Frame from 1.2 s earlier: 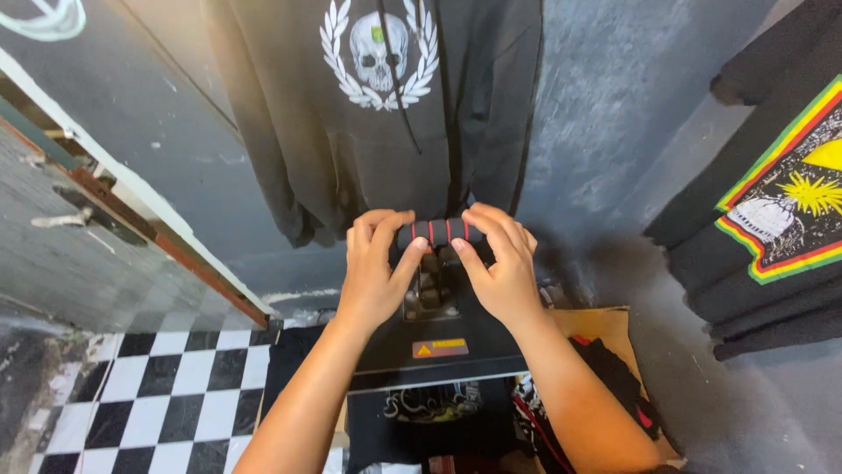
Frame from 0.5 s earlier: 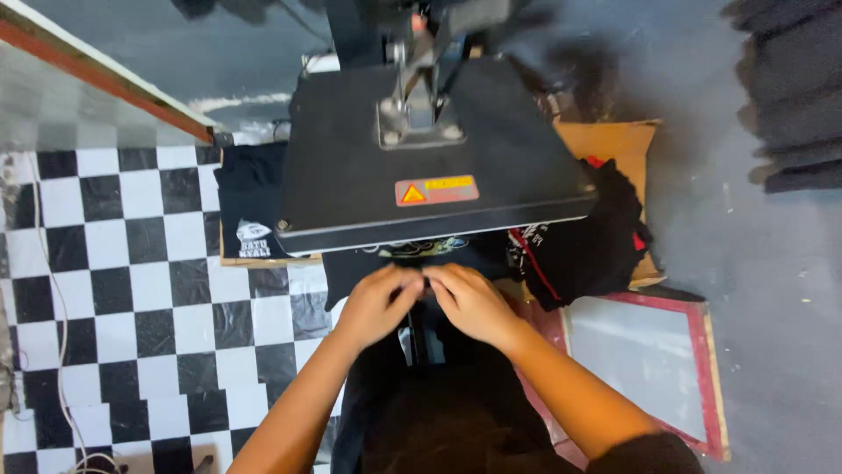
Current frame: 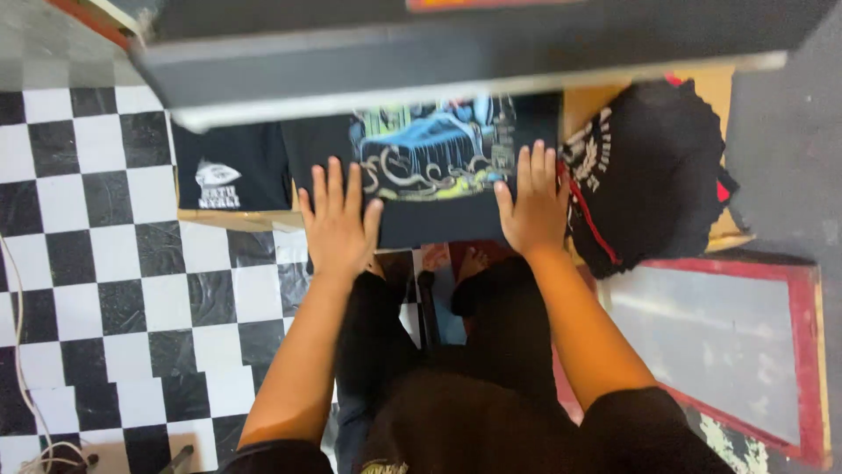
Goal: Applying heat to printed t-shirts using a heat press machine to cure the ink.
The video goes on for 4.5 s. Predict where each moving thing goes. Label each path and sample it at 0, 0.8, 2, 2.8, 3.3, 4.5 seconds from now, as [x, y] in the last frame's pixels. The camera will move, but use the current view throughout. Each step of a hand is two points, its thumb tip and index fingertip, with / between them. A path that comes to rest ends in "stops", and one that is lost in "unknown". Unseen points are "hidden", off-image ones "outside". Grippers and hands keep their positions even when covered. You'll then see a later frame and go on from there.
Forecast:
black Metallica t-shirt: [428, 151] [415, 114] [418, 176] stops
left hand: [378, 202]/[352, 166] [310, 221]/[295, 222] [419, 220]/[399, 178] [415, 217]/[398, 178] [413, 216]/[396, 176] [428, 222]/[416, 181]
right hand: [497, 188]/[525, 151] [522, 194]/[544, 185] [438, 242]/[450, 197] [469, 201]/[490, 162] [464, 205]/[483, 163] [463, 207]/[482, 165]

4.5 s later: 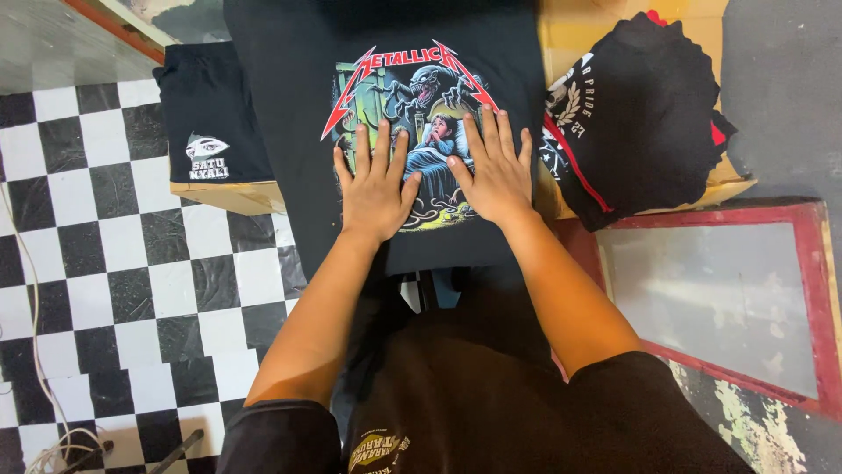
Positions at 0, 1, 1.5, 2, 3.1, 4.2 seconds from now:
black Metallica t-shirt: [401, 129] [398, 131] [397, 129] [400, 130] [396, 117] [395, 157]
left hand: [416, 174]/[401, 133] [375, 212]/[352, 173] [362, 209]/[334, 175] [374, 202]/[356, 162] [234, 154]/[254, 155] [229, 221]/[235, 213]
right hand: [451, 158]/[468, 114] [443, 175]/[463, 126] [458, 170]/[472, 127] [451, 192]/[459, 147] [564, 115]/[551, 116] [571, 164]/[555, 163]

